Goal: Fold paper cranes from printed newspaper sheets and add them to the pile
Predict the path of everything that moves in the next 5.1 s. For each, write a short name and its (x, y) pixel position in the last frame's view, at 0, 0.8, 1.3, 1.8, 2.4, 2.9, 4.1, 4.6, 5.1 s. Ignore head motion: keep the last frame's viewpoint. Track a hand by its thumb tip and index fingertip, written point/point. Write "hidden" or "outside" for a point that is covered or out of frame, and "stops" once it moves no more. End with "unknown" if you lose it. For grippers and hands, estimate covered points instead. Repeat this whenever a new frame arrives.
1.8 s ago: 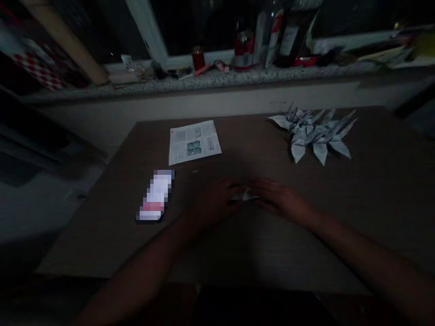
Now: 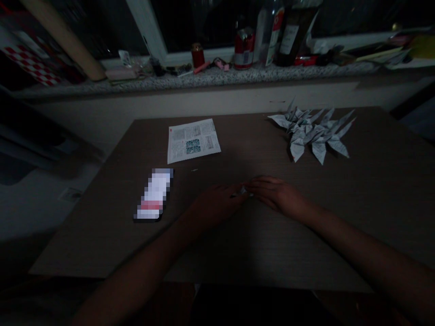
left hand: (239, 205)/(249, 195) (242, 206)/(251, 194) (242, 206)/(249, 189) (244, 201)/(247, 189) (241, 189)/(243, 185) (242, 193)/(243, 188) (242, 191)/(245, 182) (242, 196)/(245, 188) (241, 199)/(244, 191)
right hand: (256, 197)/(242, 191) (258, 195)/(247, 187) (260, 196)/(248, 187) (260, 195)/(251, 189) (259, 188)/(253, 182) (254, 187)/(251, 182) (252, 194)/(249, 181) (252, 194)/(252, 188) (253, 198)/(247, 191)

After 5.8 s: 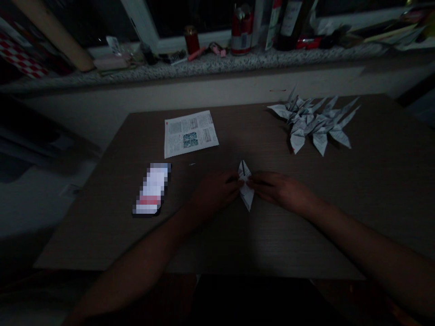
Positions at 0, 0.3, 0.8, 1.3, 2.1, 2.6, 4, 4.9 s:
left hand: (238, 191)/(243, 186) (245, 201)/(246, 193) (233, 188)/(238, 183) (234, 189)/(237, 186) (242, 211)/(245, 188) (248, 216)/(248, 190) (247, 204)/(252, 187) (246, 205)/(251, 188)
right hand: (256, 192)/(245, 187) (258, 193)/(246, 187) (256, 193)/(247, 186) (257, 191)/(245, 186) (256, 191)/(244, 181) (256, 191)/(245, 182) (255, 189)/(241, 180) (256, 189)/(249, 174)

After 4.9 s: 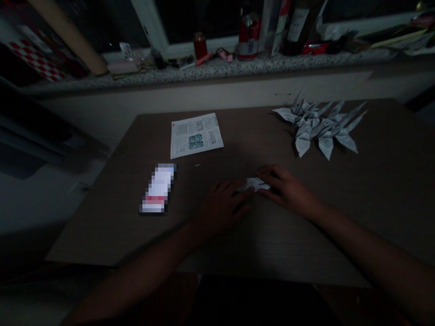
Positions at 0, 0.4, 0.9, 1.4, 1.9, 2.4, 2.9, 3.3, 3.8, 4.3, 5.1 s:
folded newspaper crane: (254, 185) (253, 186) (256, 183) (255, 192) (260, 198) (264, 200) (260, 191) (262, 190) (265, 193) stops
left hand: (249, 207)/(255, 190) (248, 188)/(249, 180) (255, 185)/(249, 185) (251, 176)/(250, 177) (252, 177)/(252, 179) (250, 177)/(250, 173) (246, 174)/(244, 173) (245, 174)/(242, 172) (253, 180)/(252, 173) (252, 178)/(251, 179) (256, 182)/(254, 183)
right hand: (260, 191)/(253, 176) (259, 192)/(252, 181) (258, 182)/(259, 175) (253, 192)/(252, 191) (253, 186)/(250, 185) (253, 188)/(251, 188) (264, 178)/(247, 182) (259, 184)/(249, 181) (255, 186)/(256, 185) stops

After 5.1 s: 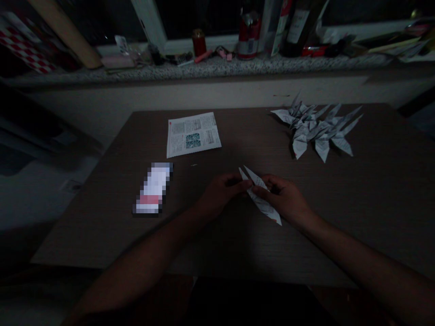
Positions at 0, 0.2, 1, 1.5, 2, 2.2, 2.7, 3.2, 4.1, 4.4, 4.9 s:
folded newspaper crane: (260, 196) (260, 196) (262, 196) (263, 197) (264, 197) (265, 199) (268, 201) (268, 203) (271, 204) (269, 203) (267, 202)

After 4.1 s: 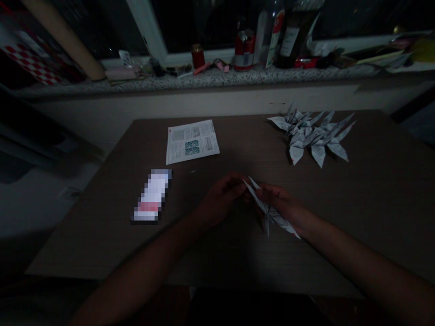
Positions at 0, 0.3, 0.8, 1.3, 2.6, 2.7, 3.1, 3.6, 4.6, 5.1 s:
left hand: (250, 186)/(247, 184) (248, 187)/(246, 185) (246, 193)/(245, 188) (245, 194)/(246, 191) (246, 192)/(247, 190) (247, 191)/(247, 190) (248, 192)/(248, 190) (250, 191)/(247, 190) (253, 194)/(247, 190) (254, 194)/(250, 197)

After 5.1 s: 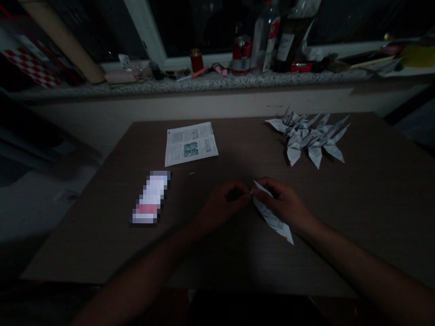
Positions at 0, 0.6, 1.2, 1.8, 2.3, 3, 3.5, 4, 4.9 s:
folded newspaper crane: (270, 211) (272, 213) (264, 207) (254, 194) (253, 189) (251, 189) (244, 181) (250, 187) (254, 189)
left hand: (252, 195)/(248, 198) (253, 195)/(249, 199) (246, 189)/(243, 191) (236, 179)/(232, 188) (254, 193)/(250, 190) (250, 190)/(243, 200) (242, 184)/(234, 190) (252, 199)/(248, 185) (242, 184)/(239, 189)
right hand: (251, 190)/(252, 194) (252, 192)/(255, 195) (249, 191)/(251, 194) (251, 193)/(250, 194) (252, 191)/(251, 191) (256, 188)/(255, 192) (253, 189)/(258, 191) (255, 188)/(256, 190) (260, 185)/(263, 192)

